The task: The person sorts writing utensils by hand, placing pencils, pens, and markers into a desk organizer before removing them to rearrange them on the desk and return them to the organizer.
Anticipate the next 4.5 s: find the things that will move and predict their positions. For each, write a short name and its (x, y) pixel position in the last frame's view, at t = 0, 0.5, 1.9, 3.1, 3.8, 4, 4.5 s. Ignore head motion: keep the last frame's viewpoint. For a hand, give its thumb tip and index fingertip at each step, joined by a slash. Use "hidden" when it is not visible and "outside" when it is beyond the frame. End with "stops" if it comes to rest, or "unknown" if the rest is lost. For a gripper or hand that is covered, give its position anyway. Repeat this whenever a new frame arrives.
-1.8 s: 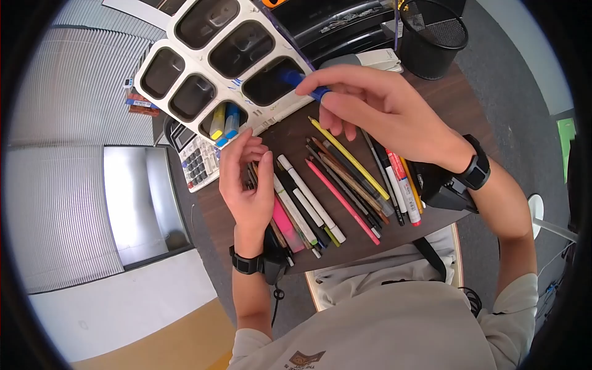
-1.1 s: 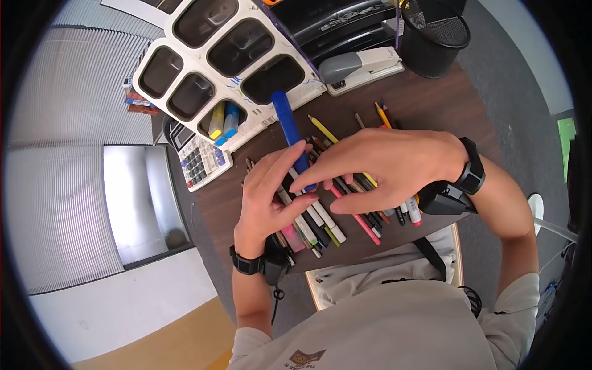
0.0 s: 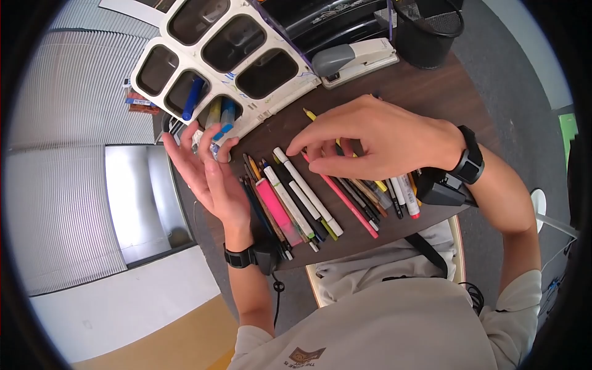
pink highlighter: (278, 212) (278, 212) (278, 212) (278, 212) (250, 191) (222, 141) (205, 135)
left hand: (207, 158)/(166, 130) (269, 148)/(276, 140) (272, 152)/(274, 147) (248, 147)/(262, 154) (228, 144)/(242, 143) (225, 142)/(211, 124) (217, 143)/(196, 127)
right hand: (318, 167)/(301, 152) (318, 154)/(306, 148) (318, 144)/(308, 140) (298, 245)/(279, 243) (255, 207)/(228, 215) (223, 151)/(193, 147) (218, 135)/(193, 137)

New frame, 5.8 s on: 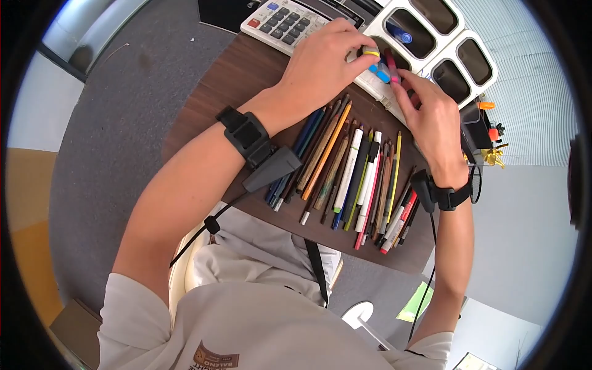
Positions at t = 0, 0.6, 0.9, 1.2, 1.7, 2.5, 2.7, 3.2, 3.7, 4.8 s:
yellow highlighter: (371, 52) (371, 54) (378, 60) (381, 63) (378, 59) (376, 55) stops
left hand: (372, 60)/(371, 45) (373, 65)/(372, 48) (379, 71)/(386, 52) (379, 71)/(388, 55) (374, 64)/(383, 50) (376, 53)/(388, 44) (377, 55)/(387, 47) (364, 163)/(382, 134) (329, 191)/(337, 164) (320, 221)/(350, 184)
right hand: (395, 87)/(403, 73) (394, 90)/(397, 68) (401, 90)/(397, 68) (396, 86)/(395, 61) (393, 89)/(392, 59) (419, 235)/(425, 220) (410, 238)/(414, 230) (418, 248)/(423, 240) (417, 250)/(420, 243) (407, 255)/(418, 239)

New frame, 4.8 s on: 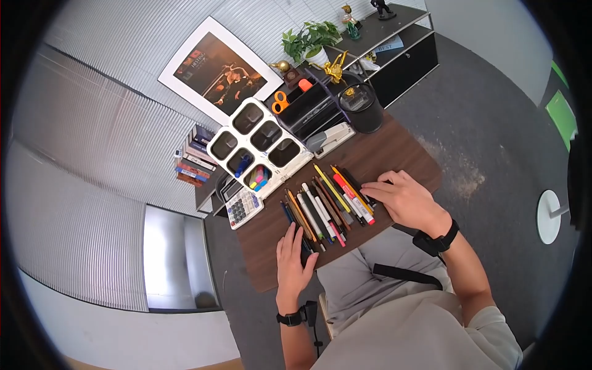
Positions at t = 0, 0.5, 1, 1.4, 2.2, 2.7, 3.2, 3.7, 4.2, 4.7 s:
red and white marker: (353, 199) (353, 199) (353, 199) (357, 195) (279, 139) (269, 140) (258, 150) stops
white marker with black cap: (351, 203) (351, 203) (351, 203) (351, 203) (351, 203) (351, 203) (351, 203) (350, 204) (328, 190) (301, 182)
left hand: (317, 253)/(300, 229) (325, 260)/(297, 228) (299, 244)/(283, 227) (299, 246)/(286, 231) (291, 197)/(293, 201) (277, 193)/(282, 201) (276, 193)/(283, 198) (286, 199)/(287, 204) (289, 201)/(288, 206) (291, 201)/(280, 213)
right hand: (385, 202)/(368, 190) (382, 207)/(362, 193) (372, 224)/(358, 198) (372, 227)/(358, 208) (295, 139)/(290, 132) (293, 154)/(280, 134) (315, 160)/(316, 160) (331, 194)/(329, 183) (314, 173)/(308, 170) (303, 167)/(300, 163)

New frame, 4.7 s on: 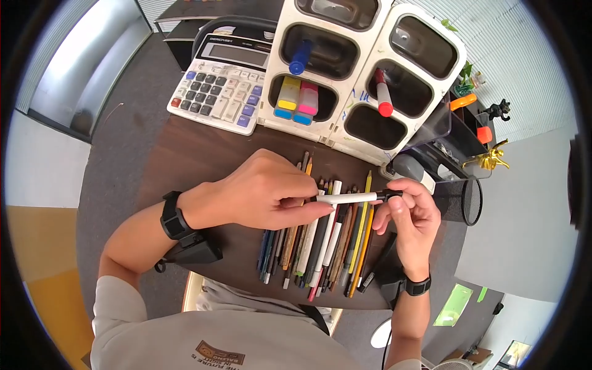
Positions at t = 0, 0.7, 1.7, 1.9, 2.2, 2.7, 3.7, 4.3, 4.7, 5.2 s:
white marker with black cap: (356, 198) (381, 171) (353, 192) (333, 196) (321, 188) (310, 176) (313, 180) (320, 203) (320, 196) (321, 186)
white marker with black cap: (333, 238) (333, 238) (333, 238) (333, 238) (333, 238) (344, 236) (361, 202) (357, 203) (365, 206) (379, 228)
left hand: (322, 213)/(286, 204) (317, 191)/(339, 171) (317, 199)/(333, 182) (316, 201)/(334, 184) (313, 191)/(322, 184) (307, 176)/(309, 169) (314, 182)/(311, 179) (320, 210)/(319, 201) (318, 207)/(318, 198) (318, 193)/(325, 184)
right hand: (389, 199)/(386, 181) (407, 197)/(406, 173) (393, 199)/(386, 183) (357, 218)/(355, 197) (345, 232)/(346, 213) (337, 247)/(345, 231) (360, 222)/(368, 216) (363, 219)/(365, 195) (374, 224)/(380, 216) (380, 226)/(396, 217)

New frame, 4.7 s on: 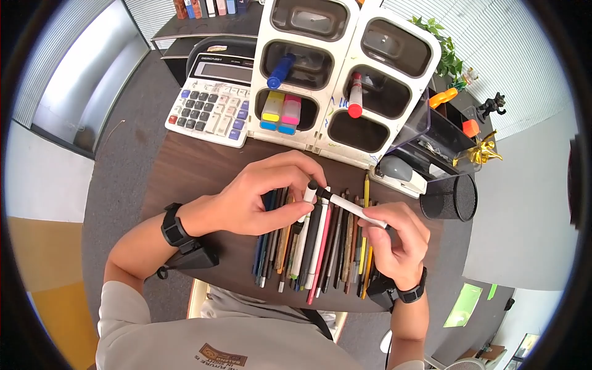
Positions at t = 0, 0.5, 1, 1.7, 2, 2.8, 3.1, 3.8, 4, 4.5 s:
white marker with black cap: (307, 201) (307, 190) (309, 181) (311, 188) (311, 190) (317, 202) (319, 197) (335, 162) (334, 164) (335, 154)
white marker with black cap: (352, 208) (366, 228) (368, 189) (364, 226) (361, 217) (343, 217) (361, 203) (399, 120) (357, 81) (334, 31)
left hand: (304, 211)/(304, 202) (304, 198)/(310, 189) (299, 187)/(316, 165) (301, 192)/(306, 179) (301, 194)/(306, 181) (308, 214)/(328, 198) (309, 207)/(327, 192) (302, 180)/(325, 155) (303, 178)/(325, 158) (298, 176)/(321, 149)
right hand: (360, 224)/(365, 216) (367, 226)/(381, 217) (375, 197)/(375, 182) (380, 216)/(379, 208) (379, 213)/(377, 203) (360, 219)/(361, 204) (383, 204)/(379, 193) (429, 171)/(413, 144) (386, 106)/(366, 87) (348, 33)/(334, 29)

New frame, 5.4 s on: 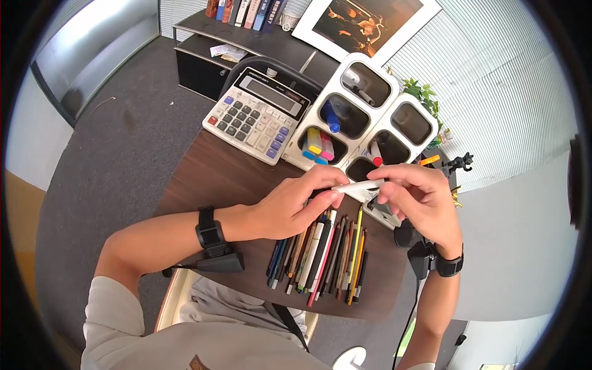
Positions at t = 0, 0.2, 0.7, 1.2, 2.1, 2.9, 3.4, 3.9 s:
white marker with black cap: (353, 187) (388, 158) (362, 86) (359, 91) stops
left hand: (331, 200)/(341, 180) (334, 203)/(347, 175) (334, 203)/(350, 179) (334, 206)/(350, 185) (329, 212)/(327, 214) (319, 236)/(342, 225) (316, 228)/(340, 224) (313, 222)/(333, 221)
right hand: (385, 184)/(373, 178) (428, 151)/(416, 139) (372, 88)/(372, 81) (371, 96)/(372, 94) (370, 244)/(373, 253) (368, 224)/(362, 228) stops

